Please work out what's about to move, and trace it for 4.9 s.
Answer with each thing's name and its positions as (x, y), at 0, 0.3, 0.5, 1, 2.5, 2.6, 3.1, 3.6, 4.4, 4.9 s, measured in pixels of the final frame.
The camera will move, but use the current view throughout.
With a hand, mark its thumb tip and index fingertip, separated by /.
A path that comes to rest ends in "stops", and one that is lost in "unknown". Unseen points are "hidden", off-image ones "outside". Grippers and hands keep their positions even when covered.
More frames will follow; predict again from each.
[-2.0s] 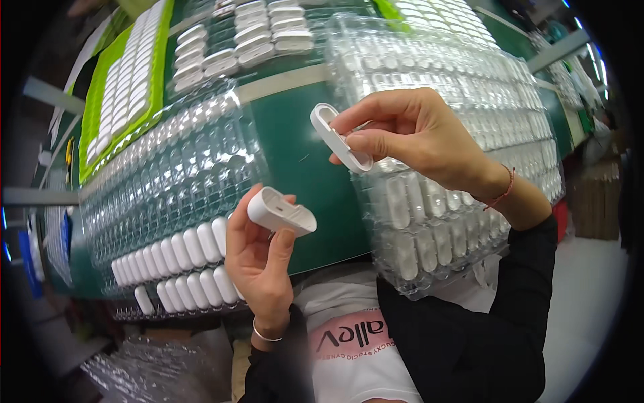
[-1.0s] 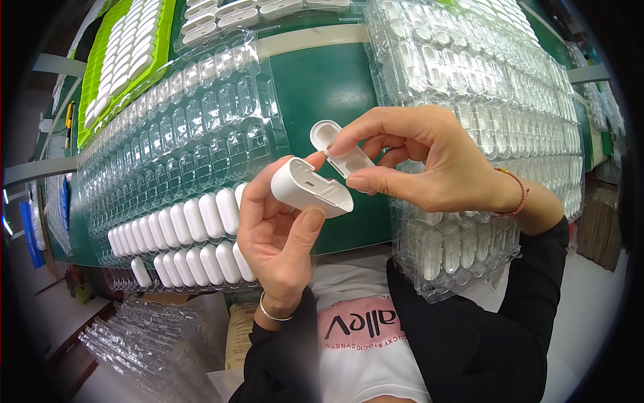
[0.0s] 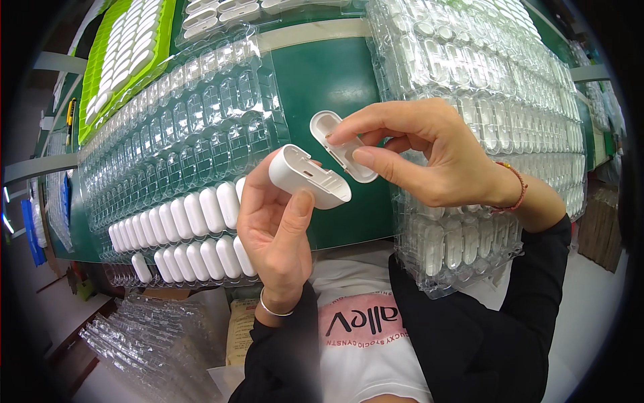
white earbud case body: (309, 178) (303, 179) (307, 177) (320, 181) (322, 183) (322, 183) (324, 194) (322, 188) (245, 222) (222, 236)
white earbud case lid: (343, 147) (340, 150) (339, 147) (343, 146) (334, 144) (333, 148) (328, 156) (322, 146) (247, 192) (227, 210)
left hand: (298, 197)/(277, 151) (293, 195)/(273, 150) (299, 195)/(276, 148) (321, 202)/(288, 151) (314, 198)/(292, 156) (318, 200)/(292, 157) (328, 214)/(296, 171) (326, 208)/(274, 158) (283, 222)/(202, 209) (262, 240)/(187, 218)
right hand: (363, 160)/(339, 142) (360, 165)/(337, 145) (357, 173)/(335, 147) (362, 172)/(338, 148) (350, 166)/(340, 150) (351, 169)/(342, 155) (362, 172)/(348, 168) (359, 183)/(345, 171) (202, 166)/(210, 148) outside

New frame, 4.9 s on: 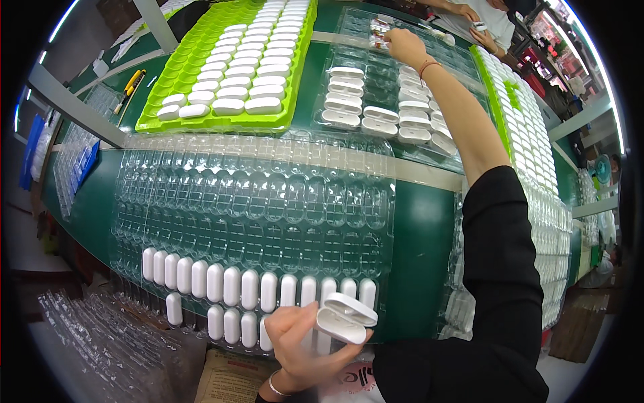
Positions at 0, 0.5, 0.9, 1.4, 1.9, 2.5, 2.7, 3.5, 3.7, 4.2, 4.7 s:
white earbud case body: (340, 326) (333, 326) (355, 320) (407, 316) (408, 310) (415, 311) (416, 310) (415, 312) (415, 313) (413, 313) (432, 326)
white earbud case lid: (351, 307) (344, 307) (367, 299) (415, 292) (418, 285) (425, 282) (425, 281) (424, 288) (424, 288) (421, 288) (446, 300)
white earbud case insert with circuit board: (379, 41) (377, 29) (433, 222) (443, 306) (436, 308) (430, 302) (430, 300) (422, 302) (423, 304) (416, 302) (436, 317)
left hand: (362, 332)/(323, 309) (356, 331)/(308, 312) (373, 322)/(339, 310) (411, 317)/(406, 305) (411, 309)/(410, 300) (416, 307)/(421, 296) (417, 306)/(421, 296) (414, 310)/(422, 304) (414, 310)/(423, 304) (415, 310)/(421, 307) (436, 314)/(425, 321)
right hand: (389, 47)/(385, 41) (376, 39)/(383, 35) (437, 246)/(430, 208) (455, 310)/(439, 296) (450, 308)/(438, 298) (445, 309)/(436, 299) (443, 308)/(436, 299) (434, 313)/(432, 310) (434, 314)/(432, 311) (437, 308)/(430, 308) (465, 321)/(434, 312)

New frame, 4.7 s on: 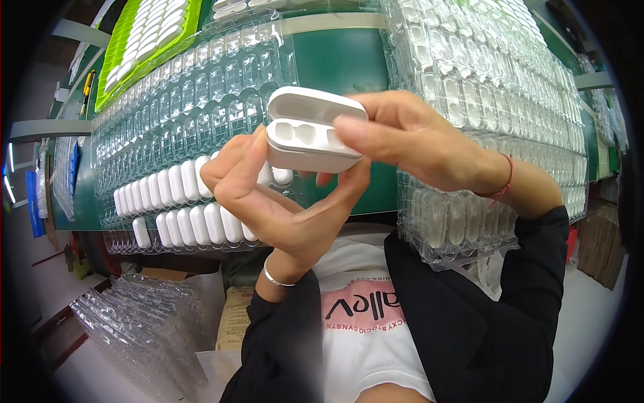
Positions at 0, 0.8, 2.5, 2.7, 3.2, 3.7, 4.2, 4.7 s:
white earbud case body: (312, 151) (321, 178) (336, 136) (334, 140) (331, 138) (335, 157) (337, 154) (180, 61)
white earbud case lid: (316, 105) (322, 201) (329, 124) (314, 114) (325, 127) (334, 148) (317, 127) (181, 56)
white earbud case insert with circuit board: (312, 136) hidden hidden (328, 134) (329, 139) (331, 144) (332, 150) hidden
left hand: (357, 153)/(263, 131) (300, 198)/(302, 158) (306, 143)/(299, 89) (280, 116)/(284, 89) (303, 153)/(282, 83) (286, 154)/(282, 98) (279, 130)/(287, 99) (170, 77)/(175, 47)
right hand: (343, 120)/(314, 132) (352, 187)/(330, 156) (336, 147)/(333, 134) (336, 155)/(331, 135) (339, 157)/(332, 132) (344, 174)/(331, 139) (345, 175)/(335, 141) (385, 54)/(363, 23)

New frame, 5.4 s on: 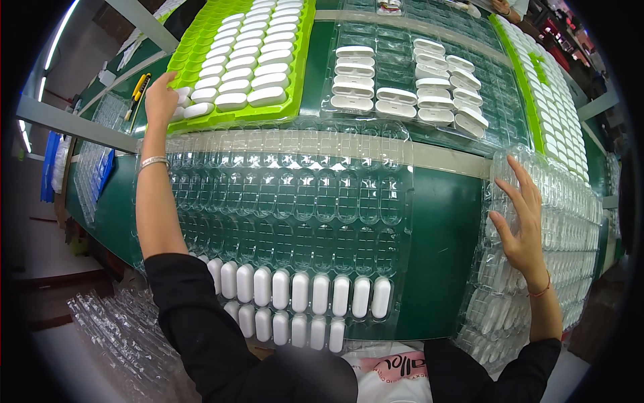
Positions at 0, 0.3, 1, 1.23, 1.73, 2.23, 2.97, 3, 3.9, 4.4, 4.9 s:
white earbud case body: (182, 94) (197, 75) (197, 75) (183, 94) stops
white earbud case lid: (182, 91) (198, 70) (198, 70) (184, 90) stops
white earbud case body: (197, 302) (197, 302) (197, 302) (197, 302) (197, 302) (197, 302) (427, 342) (429, 343) (432, 309) (423, 297) (401, 286)
white earbud case lid: hidden hidden hidden hidden hidden hidden hidden hidden (512, 288) (478, 290) (461, 286)
left hand: (170, 82)/(173, 77) (114, 388)/(88, 358) (126, 149)/(127, 118) (179, 94)/(181, 85) (165, 87)/(164, 86) (178, 294)/(170, 288) (444, 363)/(438, 320) (445, 363)/(441, 321) (444, 340)/(440, 294) (430, 320)/(425, 281) (412, 307)/(412, 273)
right hand: (495, 215)/(500, 184) (495, 211)/(501, 187) (494, 211)/(500, 190) (494, 215)/(498, 193) (497, 210)/(500, 189) (505, 200)/(510, 174) (590, 275)/(588, 277) (588, 278)/(587, 279) (518, 295)/(511, 279) (480, 301)/(476, 287) (460, 297)/(461, 287)

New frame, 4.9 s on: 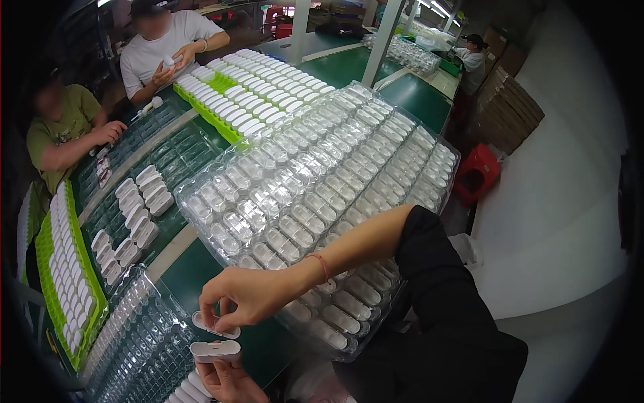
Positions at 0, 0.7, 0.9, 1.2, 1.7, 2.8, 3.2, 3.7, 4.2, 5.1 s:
white earbud case body: (215, 352) (227, 347) (230, 345) (232, 343) (237, 348) (222, 356) (225, 362) (249, 372) (283, 351) (207, 379)
white earbud case lid: (215, 324) (223, 325) (223, 326) (223, 326) (221, 330) (204, 341) (208, 349) (247, 365) (273, 354) (206, 362)
left hand: (217, 361)/(201, 342) (217, 362)/(207, 340) (222, 360)/(211, 338) (228, 352)/(214, 334) (243, 356)/(224, 348) (224, 366)/(208, 353) (226, 372)/(210, 364) (234, 376)/(228, 379) (303, 365)/(268, 355) (215, 387)/(191, 366)
right hand: (224, 331)/(218, 324) (233, 327)/(222, 324) (232, 327)/(223, 324) (236, 326)/(225, 327) (243, 328)/(234, 332) (233, 336)/(225, 337) (229, 346)/(217, 342) (226, 342)/(214, 337) (214, 329)/(205, 328) (227, 372)/(218, 367)

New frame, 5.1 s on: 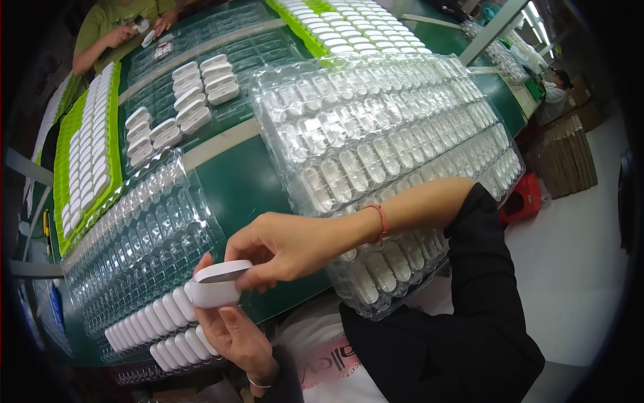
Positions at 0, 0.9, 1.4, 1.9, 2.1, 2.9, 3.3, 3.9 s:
white earbud case body: (214, 292) (227, 268) (238, 273) (238, 275) (239, 276) (248, 279) (226, 279) (173, 107)
white earbud case lid: (222, 271) (248, 243) (237, 247) (229, 255) (228, 260) (243, 254) (220, 255) (168, 98)
left hand: (222, 305)/(199, 271) (234, 279)/(215, 257) (234, 289)/(219, 257) (241, 293)/(222, 262) (249, 291)/(222, 270) (252, 296)/(233, 265) (238, 287)/(217, 273) (211, 296)/(201, 286)
right hand: (244, 290)/(234, 281) (252, 262)/(241, 250) (259, 252)/(218, 228) (266, 252)/(211, 241) (267, 263)/(209, 245) (256, 269)/(221, 237) (255, 284)/(250, 272) (183, 98)/(184, 98)

